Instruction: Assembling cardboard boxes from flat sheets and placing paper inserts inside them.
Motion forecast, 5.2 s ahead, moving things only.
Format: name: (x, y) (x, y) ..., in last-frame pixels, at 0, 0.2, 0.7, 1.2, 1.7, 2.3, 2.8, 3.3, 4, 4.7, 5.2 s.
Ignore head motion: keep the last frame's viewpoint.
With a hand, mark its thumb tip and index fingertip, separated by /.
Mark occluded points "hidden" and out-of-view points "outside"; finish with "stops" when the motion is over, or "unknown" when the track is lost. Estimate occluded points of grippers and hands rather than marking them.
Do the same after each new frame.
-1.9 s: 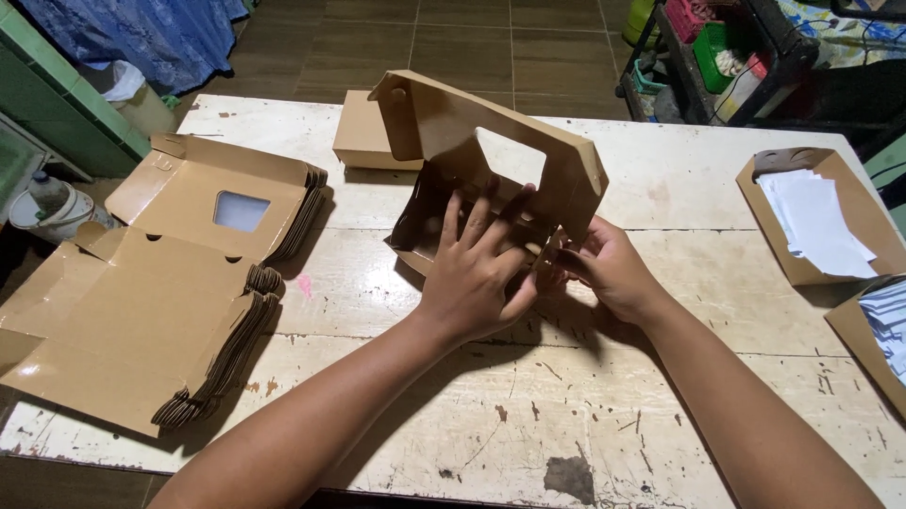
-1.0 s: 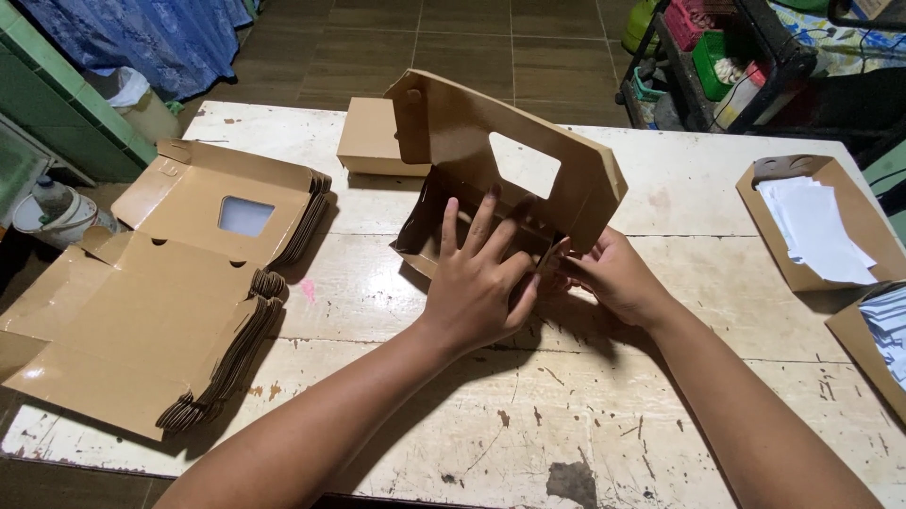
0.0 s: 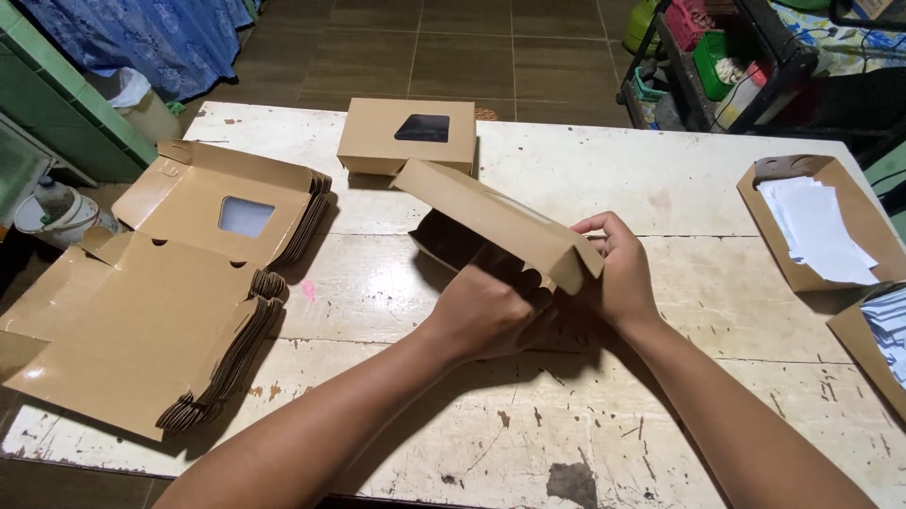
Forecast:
brown cardboard box with window: (498, 238) (501, 237) (519, 199) (517, 217) (526, 256) (488, 239) (482, 228) (478, 229) (477, 230) (477, 242) (544, 242)
left hand: (544, 328)/(501, 328) (531, 317)/(510, 322) (538, 295)/(518, 299) (547, 305)/(524, 308) (549, 305)/(541, 259) (541, 285)/(510, 282) (530, 267)/(525, 278) (534, 269)/(530, 276) (531, 269)/(529, 274) (539, 291)/(543, 279) (468, 204)/(424, 170)
right hand: (557, 261)/(579, 236) (560, 264)/(579, 233) (573, 240)/(574, 261) (591, 235)/(589, 236) (610, 256)/(624, 247) (556, 275)/(577, 280) (569, 273)/(579, 269) (552, 274)/(565, 267) (541, 285)/(559, 270) (550, 277)/(567, 274) (648, 216)/(664, 233)

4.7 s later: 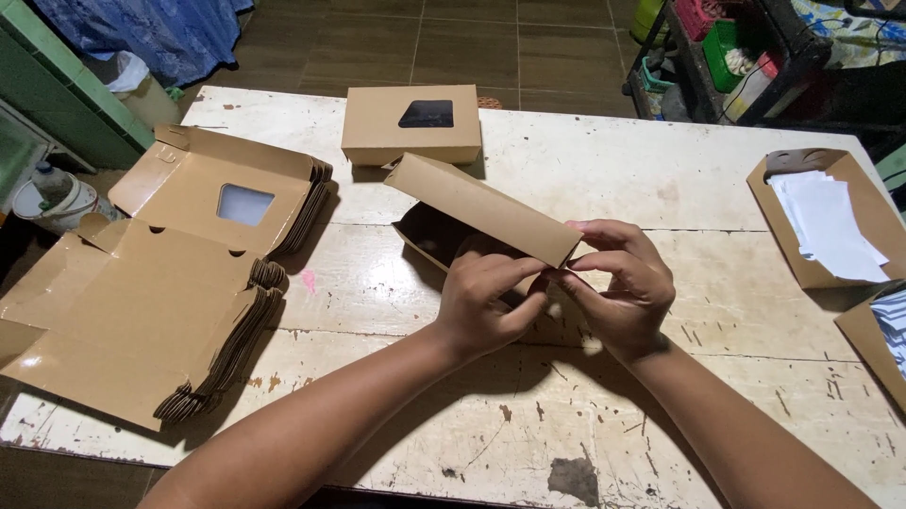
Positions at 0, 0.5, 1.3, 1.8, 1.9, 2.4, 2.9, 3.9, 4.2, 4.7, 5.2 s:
brown cardboard box with window: (481, 233) (550, 235) (562, 227) (597, 245) (609, 252) (617, 245) (619, 247) (623, 244) (624, 244) (617, 241) (614, 236)
left hand: (545, 284)/(549, 272) (473, 195)/(428, 158) (469, 222)/(478, 200) (508, 249)/(516, 233) (521, 264)/(529, 248) (524, 258)/(529, 246) (537, 264)/(528, 259) (546, 264)/(546, 255) (547, 262)/(552, 256) (551, 272)/(551, 213) (539, 267)/(541, 215)
right hand: (556, 270)/(573, 267) (657, 209)/(673, 227) (652, 193)/(672, 161) (555, 282)/(570, 266) (546, 288)/(564, 273) (559, 261)/(574, 272) (556, 268)/(563, 280) (553, 256)/(564, 256) (548, 269)/(567, 258) (582, 251)/(592, 276) (567, 254)/(578, 242)

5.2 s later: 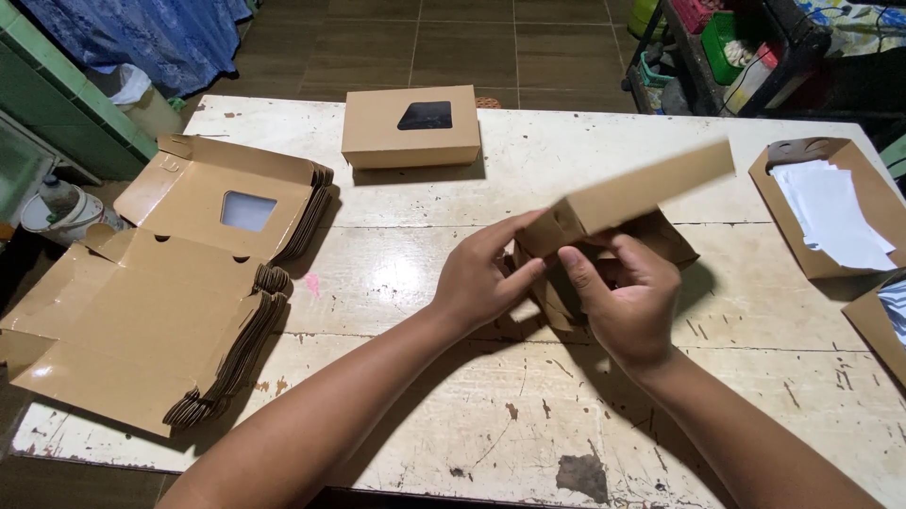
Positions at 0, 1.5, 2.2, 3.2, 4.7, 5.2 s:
brown cardboard box with window: (616, 230) (559, 237) (552, 237) (525, 259) (518, 248) (505, 253)
white paper sheet: hidden hidden hidden hidden (802, 196) (857, 156)
left hand: (541, 264)/(542, 212) (494, 239)/(505, 181) (480, 215)/(492, 176) (458, 218)/(461, 182) (467, 217)/(463, 180) (452, 224)/(446, 185)
right hand: (569, 250)/(579, 237) (589, 236)/(587, 199) (577, 236)/(585, 200) (855, 167)/(889, 153) (852, 228)/(829, 218) (888, 187)/(902, 179)

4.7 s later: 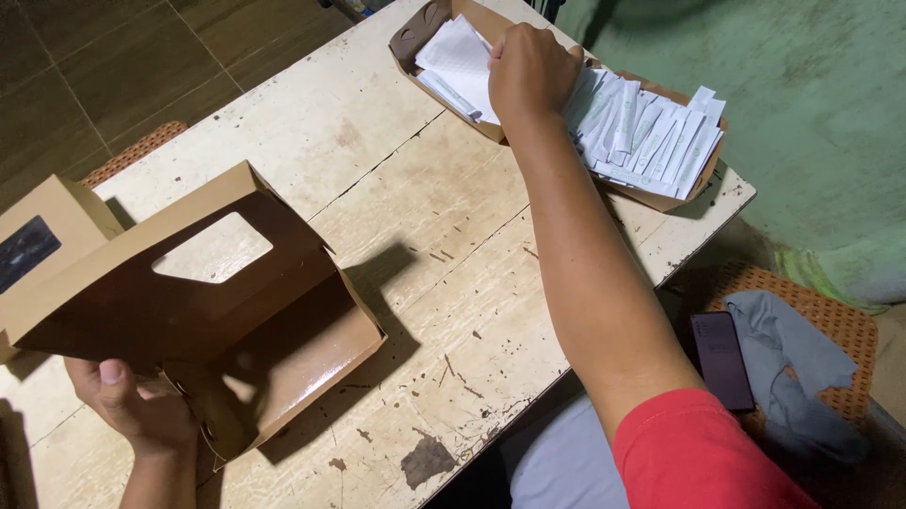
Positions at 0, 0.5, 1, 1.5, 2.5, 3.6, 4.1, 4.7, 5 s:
brown cardboard box with window: (234, 318) (239, 321) (248, 308) (247, 296) (253, 304) hidden (249, 301) (233, 308) (246, 299)
white paper sheet: (462, 62) (449, 16) (216, 263) (253, 374) (293, 353) hidden (304, 346) stops
left hand: (114, 363)/(105, 304) (129, 362)/(109, 311) (138, 332)/(127, 299) (136, 334)/(132, 295) (159, 334)/(140, 303) unknown
right hand: (512, 65)/(491, 69) (490, 28)/(489, 18) (247, 235)/(329, 264) (280, 403)/(288, 383) (267, 424)/(287, 390) (635, 126)/(631, 129) (650, 121)/(612, 121) (577, 141)/(570, 134) (338, 277)/(340, 261)

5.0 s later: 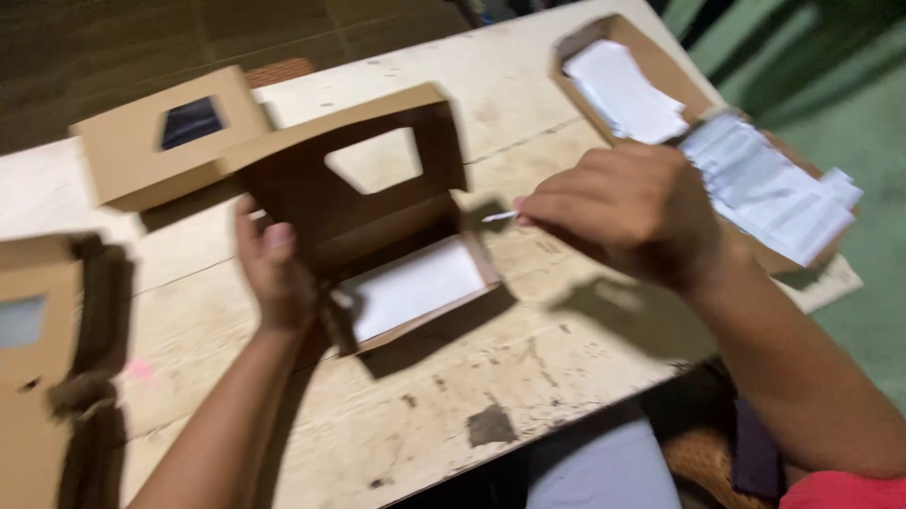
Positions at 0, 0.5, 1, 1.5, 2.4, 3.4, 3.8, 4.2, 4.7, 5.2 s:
brown cardboard box with window: (375, 226) (366, 212) (338, 199) (352, 190) (357, 184) (397, 182) (397, 180) (392, 178) (399, 186) (398, 184)
white paper sheet: (411, 287) (358, 303) (359, 267) (354, 229) hidden hidden hidden hidden hidden hidden
thin white paper-wrapped stick: (503, 216) (326, 277) (340, 260) (348, 225) hidden hidden hidden hidden hidden hidden
left hand: (285, 226)/(267, 188) (286, 220)/(275, 181) (247, 204)/(239, 170) (244, 206)/(250, 171) (334, 249)/(296, 187) (326, 254)/(318, 188) (329, 235)/(325, 212) (328, 236)/(298, 172) (335, 241)/(310, 168) (334, 247)/(318, 179)
right hand: (520, 222)/(523, 210) (342, 269)/(346, 269) (430, 168)/(437, 126) (447, 247)/(420, 137) (437, 227)/(411, 160) (382, 242)/(361, 179) (374, 236)/(365, 170) (367, 241)/(365, 170) (363, 251)/(361, 181) (361, 259)/(355, 184)

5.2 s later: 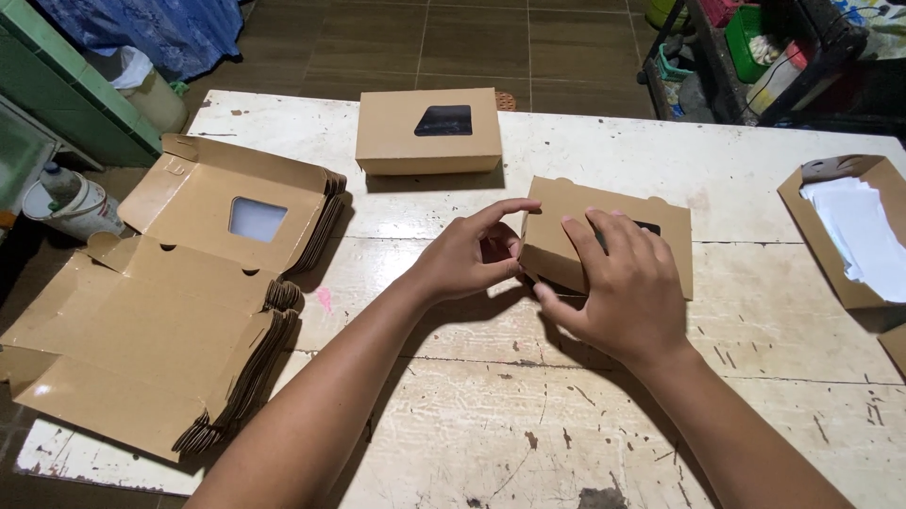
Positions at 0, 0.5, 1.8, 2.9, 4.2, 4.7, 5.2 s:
brown cardboard box with window: (606, 238) (607, 241) (589, 241) (567, 243) (572, 272) (555, 254) (391, 45)
left hand: (520, 269)/(535, 206) (497, 270)/(542, 208) (527, 249)/(523, 184) (529, 233)/(520, 189) (515, 241)/(516, 217) (486, 225)/(481, 240) (496, 232)/(478, 245)
right hand: (537, 289)/(564, 222) (533, 291)/(561, 224) (654, 203)/(671, 178) (631, 236)/(642, 218) (543, 338)/(538, 233) (551, 327)/(546, 207) (389, 122)/(360, 8)

